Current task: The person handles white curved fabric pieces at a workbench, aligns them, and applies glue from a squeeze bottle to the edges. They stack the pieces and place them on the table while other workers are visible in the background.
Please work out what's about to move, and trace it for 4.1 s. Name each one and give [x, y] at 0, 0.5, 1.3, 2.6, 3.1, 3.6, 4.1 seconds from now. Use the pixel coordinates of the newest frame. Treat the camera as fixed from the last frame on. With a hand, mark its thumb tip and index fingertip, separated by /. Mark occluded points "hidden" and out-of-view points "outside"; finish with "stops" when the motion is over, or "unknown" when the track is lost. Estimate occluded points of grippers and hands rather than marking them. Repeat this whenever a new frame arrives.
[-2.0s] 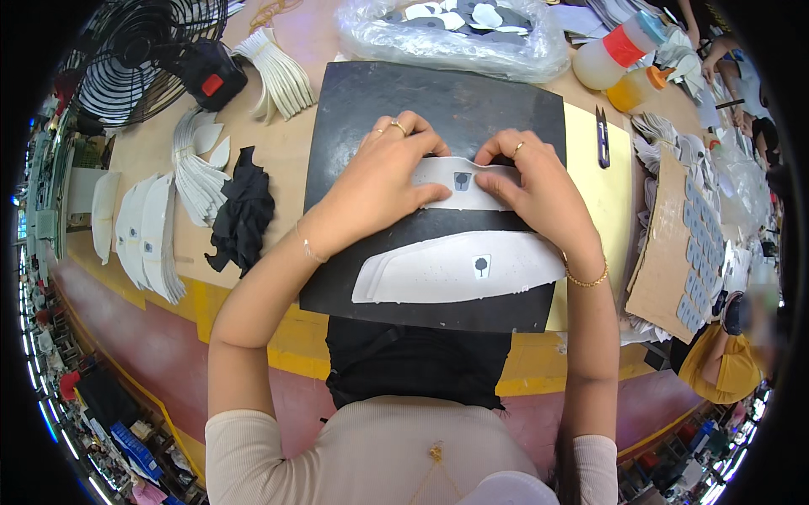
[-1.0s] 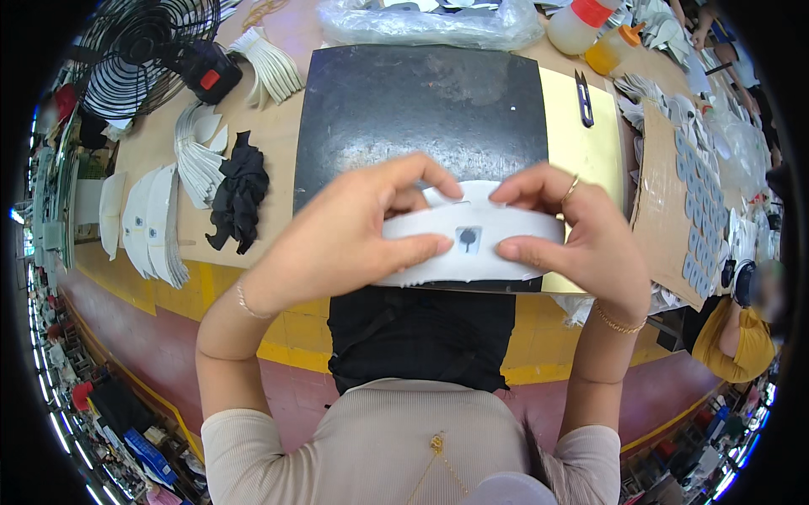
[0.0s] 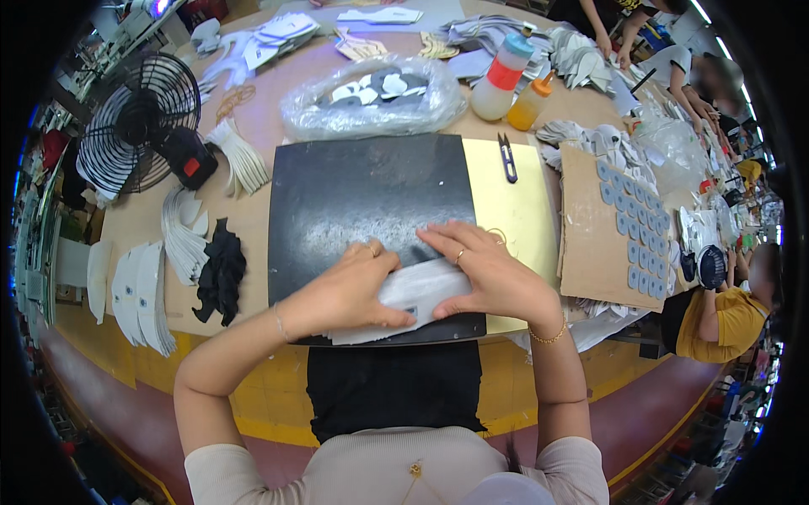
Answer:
stack of white curved fabric pieces: [417, 295] [421, 237] [401, 261] stops
left hand: [407, 323]/[392, 275] [384, 237]/[409, 227] [400, 303]/[424, 265] [397, 296]/[406, 245] [399, 289]/[408, 240] stops
right hand: [437, 309]/[426, 241] [442, 329]/[419, 294] [532, 37]/[537, 22] [477, 131]/[477, 123] [489, 156]/[462, 131] [486, 135]/[464, 128] [498, 114]/[493, 91]

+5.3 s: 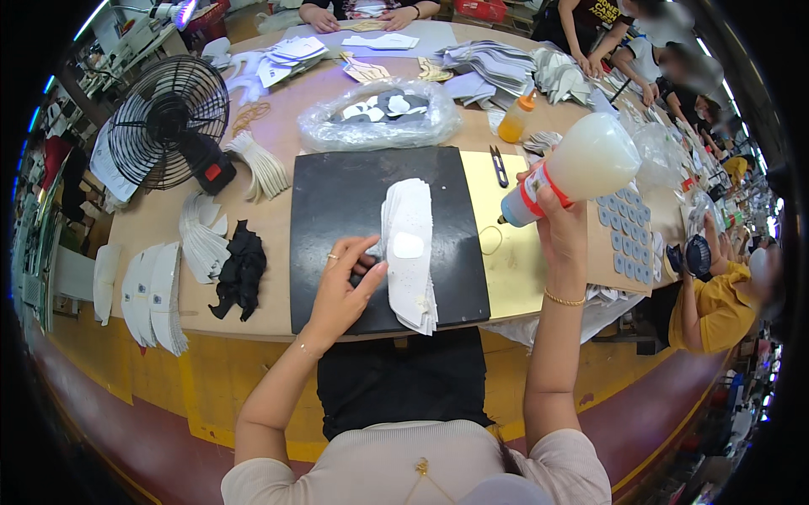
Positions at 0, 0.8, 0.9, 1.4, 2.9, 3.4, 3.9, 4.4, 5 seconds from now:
glue squeeze bottle with red label and blue cap: [571, 173] [568, 219] [565, 223] [534, 195] [575, 192] [557, 194] [558, 216] [474, 239] [445, 247]
white curved fabric piece with square patch: [408, 250] [408, 250] [408, 250] [409, 253] [412, 255] [410, 255] [402, 268] stops
left hand: [381, 266]/[379, 238] [388, 284]/[387, 273] [389, 284]/[388, 274] [401, 287]/[392, 285] [410, 285]/[406, 288] [413, 286]/[407, 293] [387, 303]/[399, 302] [385, 315]/[381, 301] [379, 303]/[377, 300]
right hand: [541, 183]/[545, 150] [541, 244]/[566, 196] [533, 248]/[561, 198] [570, 185]/[537, 166] [538, 208]/[554, 158] [525, 224]/[562, 159] [580, 252]/[548, 176] [511, 261]/[444, 240] [456, 280]/[418, 248]

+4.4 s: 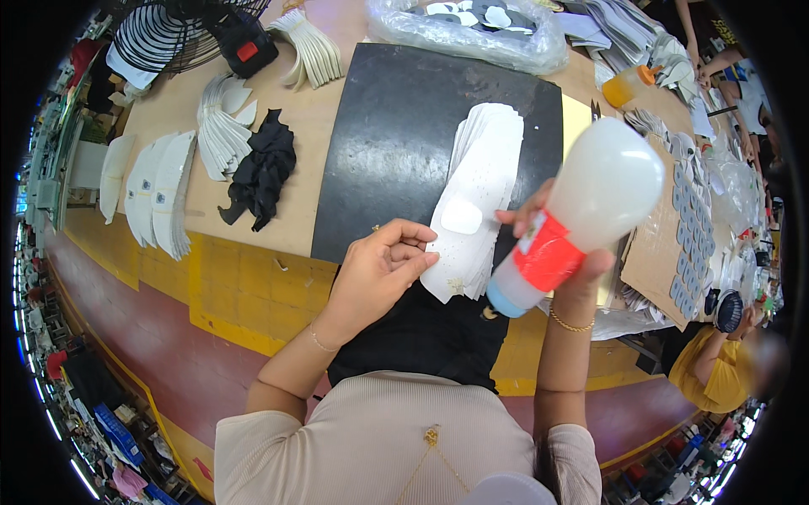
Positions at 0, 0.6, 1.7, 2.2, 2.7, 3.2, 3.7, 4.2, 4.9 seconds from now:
glue squeeze bottle with red label and blue cap: [579, 215] [536, 208] [589, 214] [589, 214] [589, 214] [675, 232] [629, 183] [612, 155] [607, 165]
white curved fabric piece with square patch: [466, 212] [464, 209] [478, 211] [479, 210] [465, 210] [458, 224] [469, 225] [478, 229] [479, 231]
left hand: [431, 259]/[430, 240] [427, 243]/[426, 238] [442, 256]/[433, 241] [444, 257]/[429, 237] [442, 239]/[425, 195] [447, 257]/[445, 225] [459, 263]/[458, 222] [466, 273]/[468, 226] [469, 274]/[473, 231]
right hand: [617, 267]/[532, 195] [542, 258]/[493, 190] [478, 254]/[485, 239] [514, 248]/[523, 244] [539, 292]/[588, 240] [642, 270]/[664, 215] [648, 224]/[610, 146] [645, 164]/[598, 131] [610, 188]/[589, 140]

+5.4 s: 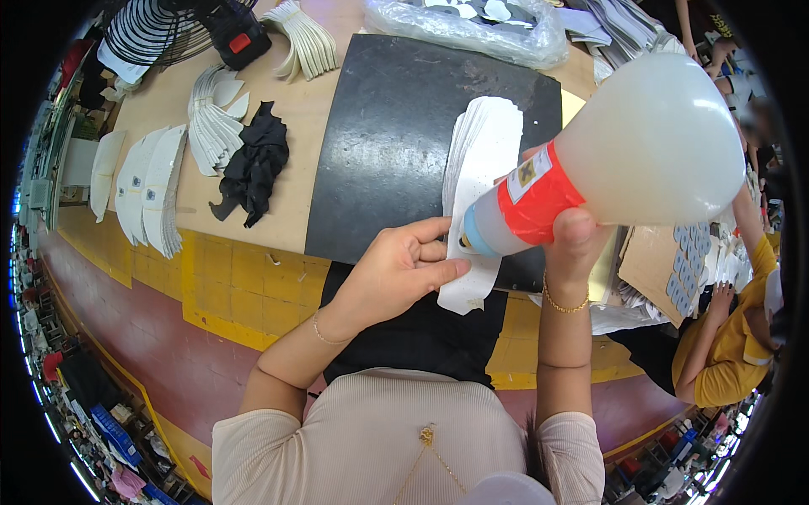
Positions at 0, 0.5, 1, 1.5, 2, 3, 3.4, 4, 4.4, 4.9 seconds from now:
glue squeeze bottle with red label and blue cap: [607, 162] [630, 190] [628, 184] [640, 190] [631, 177] [637, 190] [669, 212] [604, 110] [599, 108] [620, 180]
white curved fabric piece with square patch: [470, 221] [478, 224] [478, 221] [478, 222] [474, 221] [458, 200] [365, 20] [350, 63] stops
left hand: [463, 269]/[469, 229] [470, 270]/[477, 232] [472, 268]/[480, 229] [463, 259]/[475, 224] [455, 258]/[461, 211] [434, 215]/[438, 154] [348, 43]/[335, 8] [461, 231]/[451, 177] [462, 231]/[459, 185] [464, 227]/[458, 177]
right hand: [547, 216]/[551, 146] [570, 240]/[585, 150] [567, 232]/[581, 142] [555, 246]/[577, 150] [611, 211]/[600, 147] [663, 228]/[588, 161] [701, 245]/[636, 168] [524, 134]/[548, 101] [517, 143]/[542, 107] [563, 191]/[583, 150]

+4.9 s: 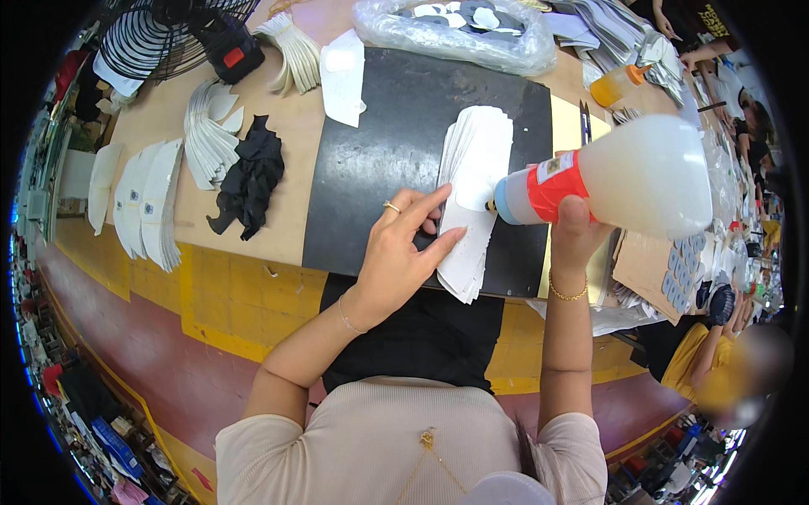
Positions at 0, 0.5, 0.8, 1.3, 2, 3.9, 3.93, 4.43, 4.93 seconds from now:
glue squeeze bottle with red label and blue cap: [607, 183] [580, 217] [573, 145] [593, 187] [583, 210] [606, 159] [604, 155] [580, 101] [540, 95]
left hand: [456, 235]/[449, 187] [460, 234]/[454, 187] [462, 234]/[456, 188] [461, 233]/[455, 187] [457, 230]/[450, 189] [449, 250]/[455, 210] [453, 265]/[464, 227] [461, 267]/[468, 232] [463, 264]/[463, 235]
right hand: [551, 196]/[570, 155] [490, 241]/[526, 156] [489, 181]/[517, 136] [511, 206]/[553, 148] [484, 228]/[530, 159] [569, 175]/[587, 140] [555, 171]/[576, 134] [510, 132]/[531, 103] [448, 156]/[469, 128]

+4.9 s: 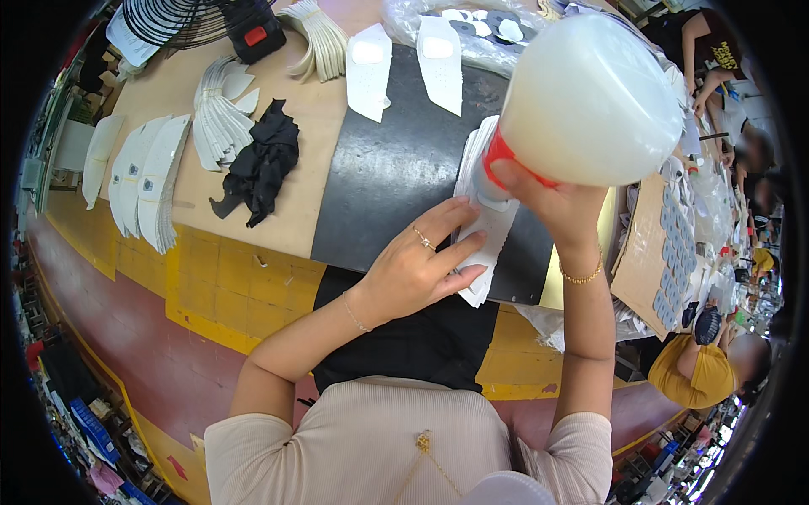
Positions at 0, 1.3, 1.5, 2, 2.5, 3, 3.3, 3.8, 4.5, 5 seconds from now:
glue squeeze bottle with red label and blue cap: [575, 116] [618, 220] [606, 215] [604, 138] [653, 222] [650, 229] [651, 238] [650, 231] [583, 104] [622, 167]
white curved fabric piece with square patch: [489, 217] [489, 217] [489, 217] [489, 217] [489, 217] [496, 201] [507, 214] [525, 36] [515, 56] [515, 56]
left hand: [472, 269]/[477, 240] [471, 269]/[480, 237] [471, 269]/[478, 238] [471, 263]/[477, 233] [470, 232]/[468, 194] [459, 220]/[452, 206] [488, 196]/[476, 163] [509, 33]/[494, 4] [468, 228]/[449, 214] [465, 230]/[451, 222]
right hand: [481, 162]/[503, 137] [573, 227]/[590, 183] [542, 222]/[572, 169] [533, 167]/[559, 139] [654, 237]/[644, 195] [655, 248]/[632, 205] [662, 255]/[628, 209] [662, 247]/[635, 200] [506, 140]/[525, 108] [584, 173]/[597, 154]

